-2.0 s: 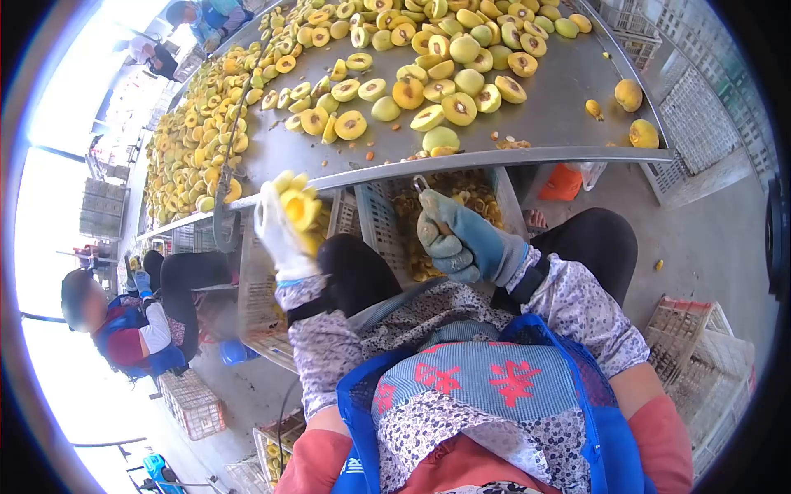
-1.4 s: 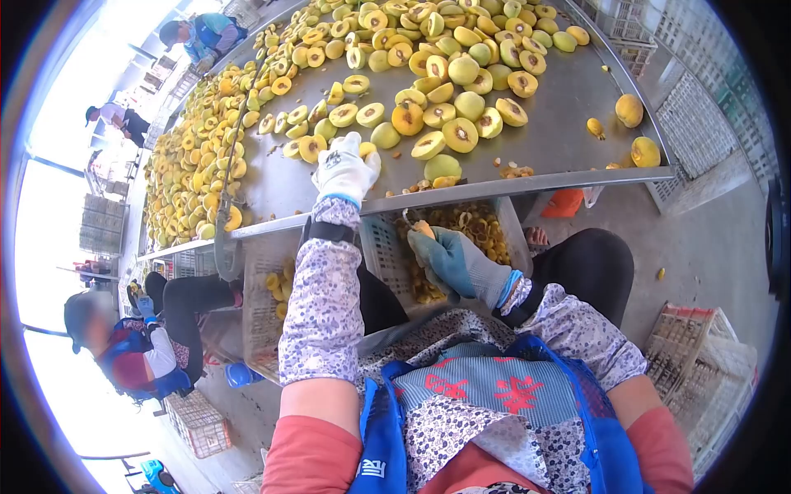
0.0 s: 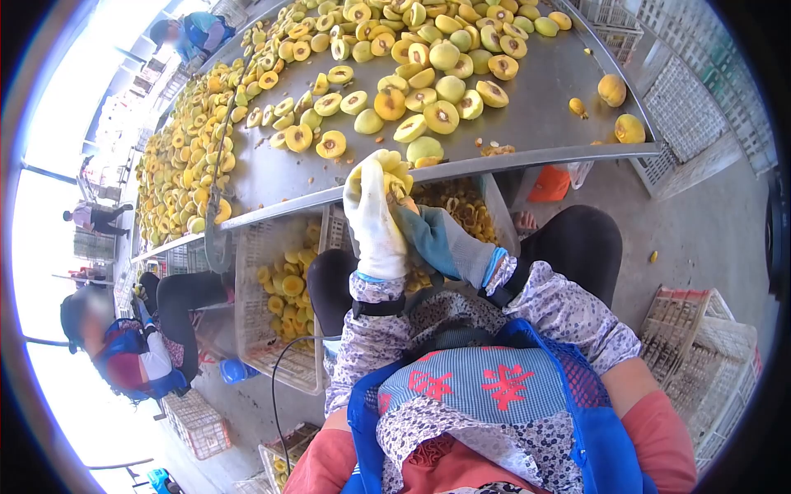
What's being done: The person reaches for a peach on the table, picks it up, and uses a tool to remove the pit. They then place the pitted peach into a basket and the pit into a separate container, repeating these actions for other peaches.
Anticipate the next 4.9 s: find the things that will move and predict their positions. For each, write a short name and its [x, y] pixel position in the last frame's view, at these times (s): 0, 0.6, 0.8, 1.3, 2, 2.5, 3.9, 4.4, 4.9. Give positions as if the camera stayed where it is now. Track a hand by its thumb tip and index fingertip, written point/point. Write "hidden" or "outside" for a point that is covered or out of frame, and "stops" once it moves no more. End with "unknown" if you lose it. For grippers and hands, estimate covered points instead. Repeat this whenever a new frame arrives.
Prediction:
pitting tool with wooden handle: [405, 203] hidden hidden hidden [411, 221] [404, 195] [395, 220] [402, 250] [381, 233]
yellow peach half: [393, 184] [398, 193] [404, 200] [403, 209] hidden hidden hidden hidden hidden
yellow peach half: [331, 144] [331, 144] [331, 144] [331, 144] [331, 144] [345, 136] [391, 208] [315, 219] [363, 214]
left hand: [386, 168]/[385, 159] [378, 167]/[396, 169] [384, 168]/[402, 170] [396, 176]/[416, 190] [252, 208]/[239, 214] [353, 144]/[339, 131] [371, 172]/[398, 179] [293, 192]/[309, 186] [334, 185]/[359, 181]
right hand: [396, 205]/[398, 237] [397, 215]/[402, 263] [397, 218]/[401, 255] [397, 228]/[417, 267] [404, 232]/[417, 230] [397, 207]/[401, 207] [394, 224]/[414, 267] [399, 262]/[412, 263] [378, 246]/[383, 246]

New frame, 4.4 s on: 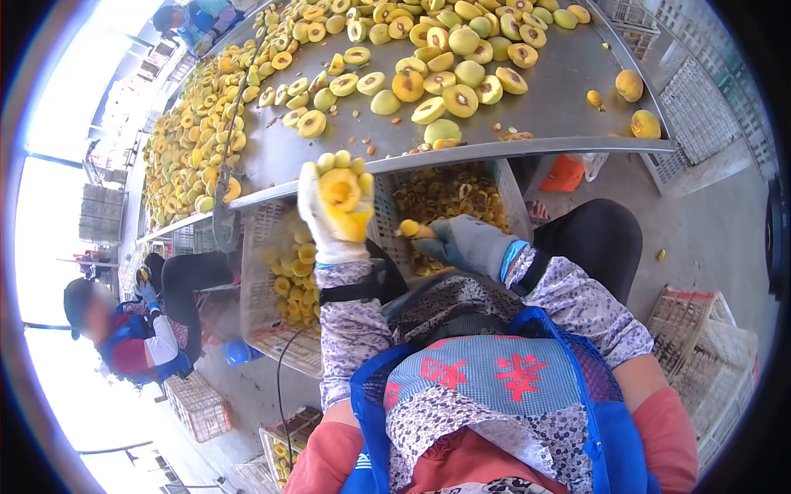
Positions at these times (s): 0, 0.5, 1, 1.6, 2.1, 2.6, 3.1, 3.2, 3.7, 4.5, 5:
pitting tool with wooden handle: [418, 231] [398, 213] [441, 209] [455, 167] [432, 169] [431, 182] [428, 190] [425, 192] [410, 192] [424, 201] [430, 205]
yellow peach half: [340, 189] [390, 187] hidden hidden hidden hidden hidden hidden hidden hidden hidden
pale yellow peach half: [429, 110] [429, 110] [429, 110] [430, 100] [407, 159] [418, 168] [422, 170] [412, 175] [410, 182] [424, 186] hidden
left hand: [309, 168]/[326, 162] [353, 161]/[378, 158] [282, 187]/[266, 188] [438, 104]/[418, 91] [417, 145]/[403, 125] [421, 156]/[413, 138] [398, 154]/[422, 143] [390, 147]/[421, 143] [389, 145]/[414, 160] [397, 146]/[430, 157] [283, 164]/[272, 167]
right hand: [415, 243]/[427, 245] [395, 226]/[399, 226] [441, 219]/[454, 213] [453, 185]/[461, 176] [427, 189]/[430, 176] [423, 190]/[423, 189] [418, 198]/[413, 204] [418, 202]/[424, 203] [416, 198]/[437, 241] [418, 209]/[439, 259] [426, 216]/[441, 214]

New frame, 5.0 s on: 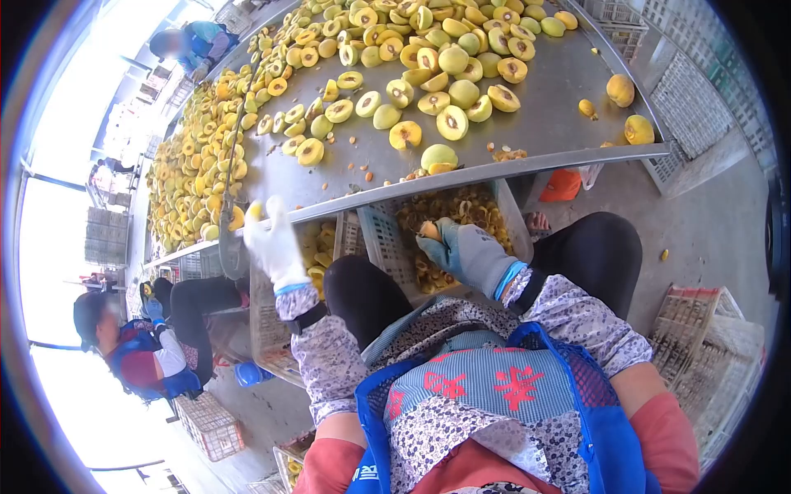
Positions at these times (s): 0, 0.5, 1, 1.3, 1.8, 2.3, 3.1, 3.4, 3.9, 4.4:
pitting tool with wooden handle: [428, 230] [442, 191] [425, 204] [425, 208] [420, 220] [414, 233] [445, 218] [471, 199] [423, 188] [422, 199]
orange-yellow peach half: [405, 135] [403, 128] [414, 195] [414, 195] [415, 213] [275, 258] hidden hidden hidden hidden
greenish peach half: [439, 158] [439, 158] [439, 158] [439, 158] [439, 158] [439, 158] [439, 158] [427, 163] [401, 173] [403, 187]
left hand: [284, 196]/[273, 198] [407, 132]/[399, 118] [378, 171]/[408, 161] [380, 175]/[409, 166] [393, 170]/[426, 191] [245, 233]/[268, 221] [370, 168]/[348, 162] [431, 149]/[410, 130] [367, 157]/[395, 140] [370, 172]/[386, 157]
right hand: [424, 241]/[439, 237] [436, 205]/[439, 199] [414, 213]/[418, 212] [416, 218]/[416, 218] [413, 231]/[427, 274] [408, 245]/[421, 273] [443, 233]/[460, 227] [470, 213]/[479, 204] [417, 199]/[424, 200] [417, 206]/[416, 214]

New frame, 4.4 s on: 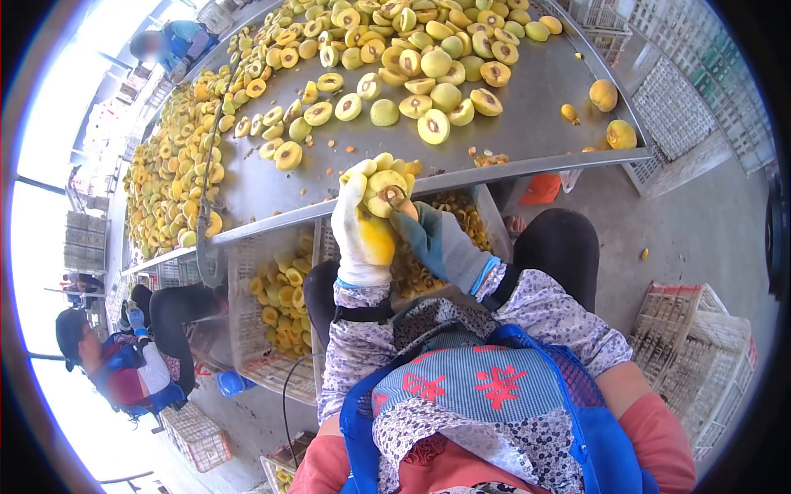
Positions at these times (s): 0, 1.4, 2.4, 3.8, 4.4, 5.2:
pitting tool with wooden handle: [404, 205] [397, 224] [398, 238] [394, 235] [399, 236] [407, 236]
greenish peach half: [386, 193] [381, 217] [388, 223] [389, 220] [401, 227] [267, 261]
left hand: [352, 178]/[368, 162] [361, 196]/[368, 177] [367, 197]/[380, 182] [364, 194]/[388, 190] [386, 192]/[412, 214] [249, 234]/[250, 230]
right hand: [399, 212]/[397, 220] [385, 236]/[394, 236] [386, 247]/[382, 253] [389, 244]/[382, 259] [395, 242]/[419, 283] [413, 244]/[418, 282]

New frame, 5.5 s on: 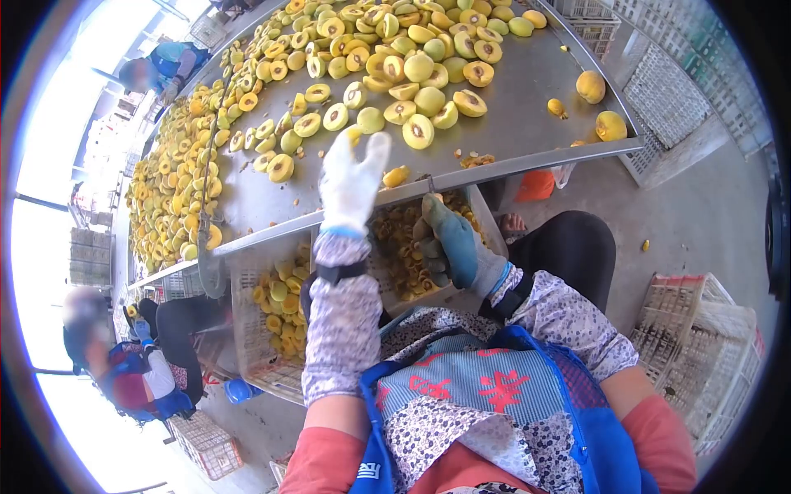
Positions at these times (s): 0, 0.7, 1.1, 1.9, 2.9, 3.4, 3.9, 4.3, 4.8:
pitting tool with wooden handle: [433, 191] [414, 193] [395, 216] hidden [377, 234] [370, 214] [376, 223] [378, 234] [380, 244]
pale yellow peach half: [418, 131] [391, 183] [378, 210] [384, 223] hidden hidden hidden hidden hidden
yellow peach half: [279, 168] [279, 168] [279, 168] [279, 168] [279, 168] [322, 185] [348, 220] [356, 227] [367, 229]
left hand: [379, 143]/[351, 135] [382, 178]/[380, 158] [360, 190]/[376, 177] [367, 192]/[390, 198] [265, 163]/[254, 165] [319, 174]/[317, 166] [357, 206]/[344, 187] [369, 213]/[353, 199] [352, 206]/[369, 206]
right hand: [434, 196]/[420, 235] [404, 207]/[403, 206] [384, 224]/[382, 230] [383, 239]/[379, 271] [373, 240]/[384, 270] [362, 230]/[362, 237] [370, 234]/[376, 233] [364, 245]/[363, 242] [367, 251]/[365, 268]

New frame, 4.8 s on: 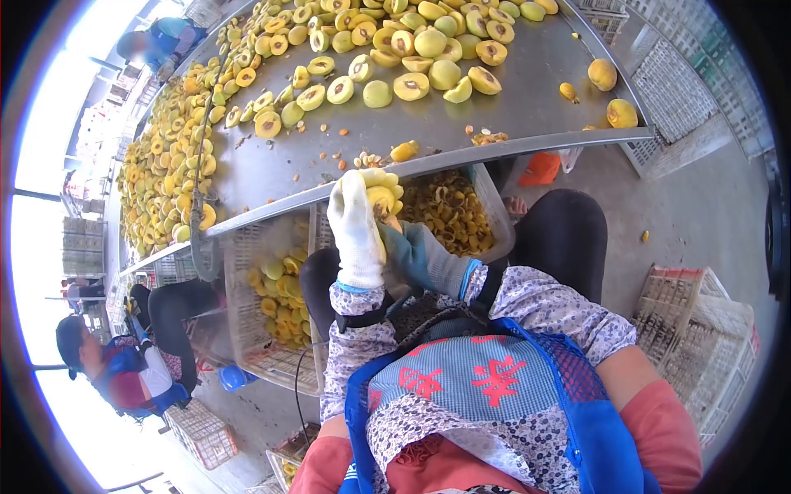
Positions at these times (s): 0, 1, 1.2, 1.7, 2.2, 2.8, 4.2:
pitting tool with wooden handle: [389, 221] hidden hidden [394, 251] [408, 210] [407, 197] [387, 209]
yellow peach half: [381, 203] [395, 214] [394, 211] [347, 208] hidden hidden hidden
pale yellow peach half: [340, 90] [340, 90] [340, 90] [340, 90] [340, 90] [356, 103] [374, 199]
left hand: [363, 179]/[381, 179] [371, 174]/[404, 194] [366, 176]/[401, 188] [316, 182]/[335, 179] [238, 192]/[233, 185] [367, 119]/[358, 104] [375, 179]/[372, 172]
right hand: [377, 227]/[372, 246] [390, 232]/[418, 272] [390, 229]/[414, 272] [386, 261]/[390, 264] [404, 221]/[418, 216] [402, 211]/[414, 207] [379, 218]/[376, 242]

